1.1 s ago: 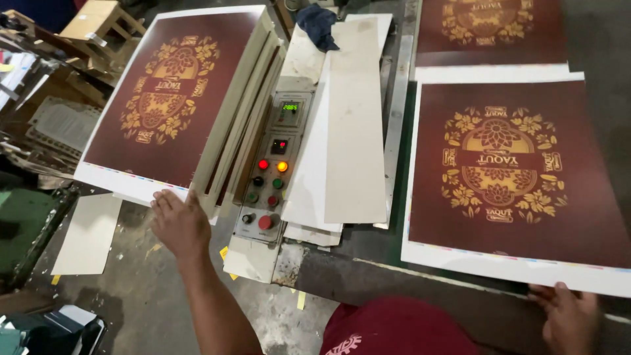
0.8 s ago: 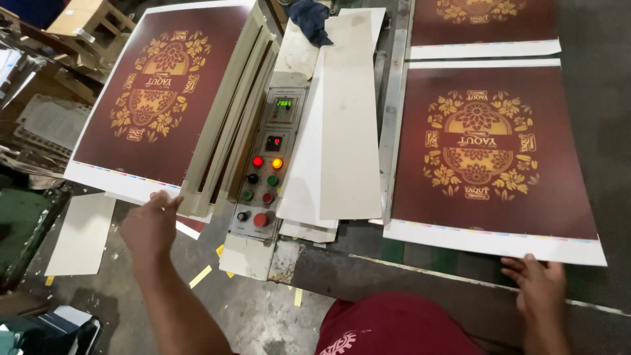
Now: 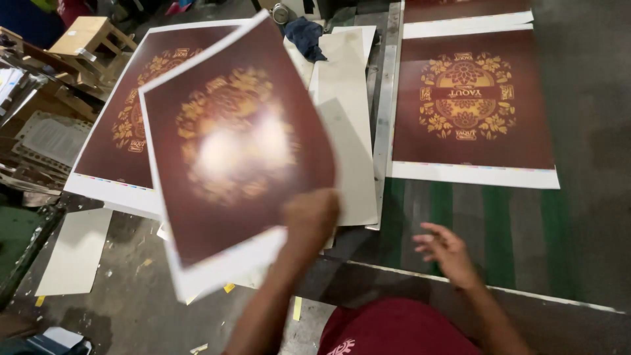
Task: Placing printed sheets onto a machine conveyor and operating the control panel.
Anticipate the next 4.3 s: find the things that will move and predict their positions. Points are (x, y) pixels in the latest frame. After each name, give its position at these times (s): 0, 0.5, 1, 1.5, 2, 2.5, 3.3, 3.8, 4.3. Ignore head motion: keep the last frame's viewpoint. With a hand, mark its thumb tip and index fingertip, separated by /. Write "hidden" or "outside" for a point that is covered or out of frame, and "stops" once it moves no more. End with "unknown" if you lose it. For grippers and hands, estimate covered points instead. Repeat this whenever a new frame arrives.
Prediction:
maroon sheet with gold floral print: (237, 148) (375, 165) (461, 173) (473, 161) (400, 56) stops
maroon sheet with gold floral print: (138, 99) (138, 99) (138, 99) (171, 89) (206, 149) (335, 154) (435, 169) (475, 175) (471, 146)
maroon sheet with gold floral print: hidden hidden hidden (145, 96) (145, 96) (145, 96) (145, 96) (147, 118) (218, 147)
left hand: (333, 201)/(329, 210) (380, 206)/(379, 193) (178, 199)/(147, 207) (118, 179)/(121, 198) (288, 196)/(283, 202) (439, 220)/(421, 222) (191, 196)/(166, 203) (184, 176)/(179, 191) (315, 194)/(306, 206)
right hand: (432, 235)/(428, 225) (444, 240)/(441, 237) (544, 277)/(550, 267) (535, 267)/(545, 260) (502, 245)/(503, 237) (420, 248)/(417, 241) unknown

